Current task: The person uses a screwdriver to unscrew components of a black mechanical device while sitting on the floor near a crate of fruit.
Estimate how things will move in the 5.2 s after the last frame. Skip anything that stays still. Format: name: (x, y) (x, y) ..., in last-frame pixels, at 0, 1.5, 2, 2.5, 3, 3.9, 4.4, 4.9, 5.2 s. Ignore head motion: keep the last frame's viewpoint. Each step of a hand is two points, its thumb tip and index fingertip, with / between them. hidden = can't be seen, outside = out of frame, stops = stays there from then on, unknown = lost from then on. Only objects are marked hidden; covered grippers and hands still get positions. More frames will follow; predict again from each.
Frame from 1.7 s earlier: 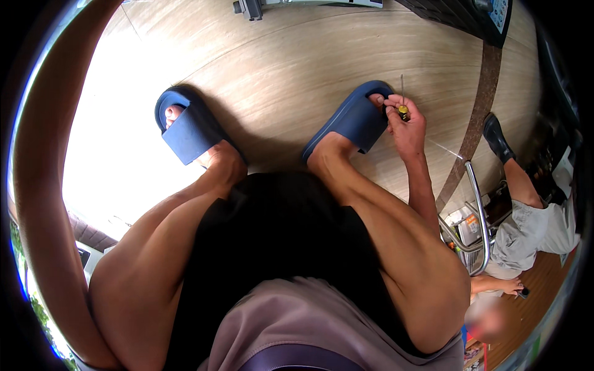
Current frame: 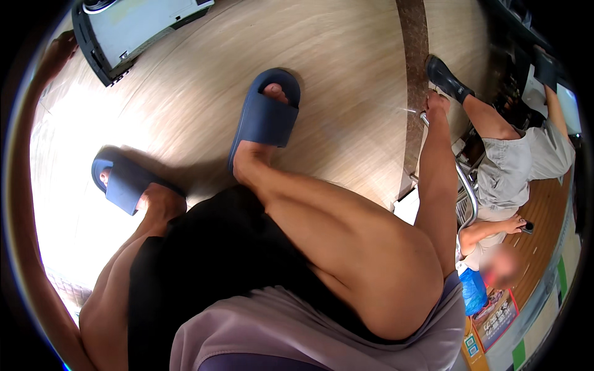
left hand: (173, 201)/(160, 197) (109, 114)/(103, 115) (80, 42)/(76, 48) (79, 52)/(76, 53) unknown
right hand: (429, 92)/(428, 93) (425, 80)/(424, 84) (366, 80)/(367, 78) (324, 73)/(329, 68) (212, 94)/(217, 89) (208, 115)/(210, 103) (204, 111)/(208, 102) (189, 105)/(188, 93) (217, 104)/(224, 102)

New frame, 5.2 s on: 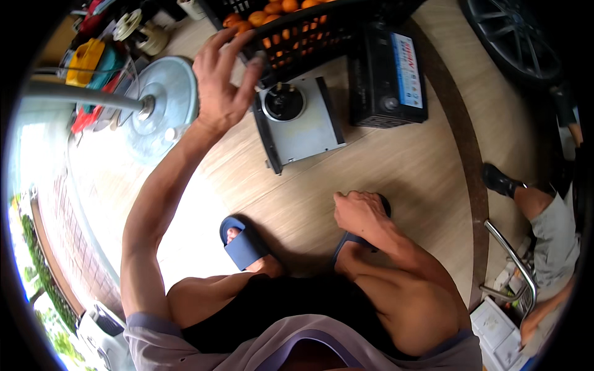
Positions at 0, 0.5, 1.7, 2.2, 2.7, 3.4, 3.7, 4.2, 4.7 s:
black and yellow screwdriver: hidden (326, 188) hidden hidden (370, 201) (342, 211) (334, 208) (332, 207) (331, 211)
left hand: (244, 65)/(241, 38) (303, 134)/(315, 114) (299, 163)/(326, 134) (303, 160)/(329, 135) (303, 158)/(330, 136) (303, 157)/(329, 136) (301, 159)/(327, 137) (299, 150)/(330, 137) (305, 156)/(331, 139)
right hand: (334, 207)/(338, 207) (336, 212)/(338, 208) (411, 188)/(413, 192) (407, 197)/(409, 199) (374, 203)/(379, 206) (344, 215)/(348, 213) (336, 212)/(336, 209) (336, 213)/(337, 209) (330, 215)/(333, 211)

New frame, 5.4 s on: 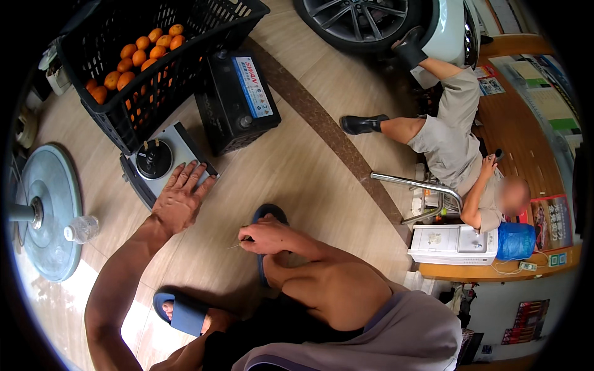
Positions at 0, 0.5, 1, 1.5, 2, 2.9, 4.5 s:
black and yellow screwdriver: (241, 242) (237, 242) (235, 243) stops
right hand: (244, 244)/(245, 238) (243, 245)/(245, 236) (238, 249)/(239, 240) stops

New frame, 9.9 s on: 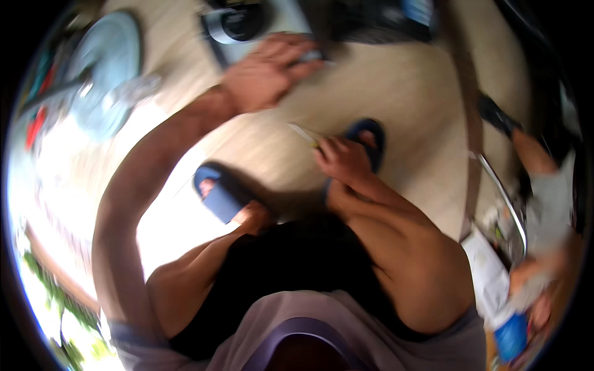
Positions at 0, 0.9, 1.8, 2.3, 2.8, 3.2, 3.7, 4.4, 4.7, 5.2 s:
black and yellow screwdriver: (316, 144) (328, 140) (405, 130) (403, 116) (401, 102) (398, 90) (417, 116) (395, 143) stops
left hand: (291, 80)/(323, 60) outside (222, 44)/(234, 26) (282, 92)/(284, 89) (285, 93)/(289, 90) (283, 91)/(287, 89) (294, 94)/(292, 88) stops
right hand: (322, 151)/(326, 145) (330, 147)/(333, 138) (398, 132)/(403, 128) (465, 131)/(463, 129) (489, 124)/(489, 128) (402, 97)/(401, 92) (416, 122)/(411, 109) (399, 148)/(395, 138) (399, 142)/(398, 134) (392, 142)/(393, 137)

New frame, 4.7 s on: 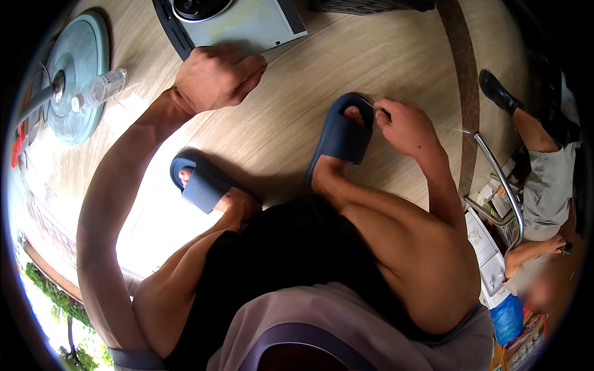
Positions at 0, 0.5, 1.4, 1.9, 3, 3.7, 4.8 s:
black and yellow screwdriver: (379, 110) (374, 111) (372, 108) (374, 106) (372, 103) (376, 101) (399, 94)
round black car horn with two terminals: (200, 4) (200, 4) (200, 4) (200, 4) (200, 4) (200, 4) outside
left hand: (255, 71)/(255, 63) (257, 70)/(255, 62) (257, 69)/(258, 60) (254, 70)/(255, 62) (258, 74)/(248, 74) (261, 72)/(251, 72) (229, 2)/outside
right hand: (382, 114)/(380, 105) (373, 114)/(375, 108) (370, 109)/(376, 105) (372, 104)/(375, 100) (369, 103)/(372, 99) (367, 98)/(373, 98) (383, 92)/(385, 82)

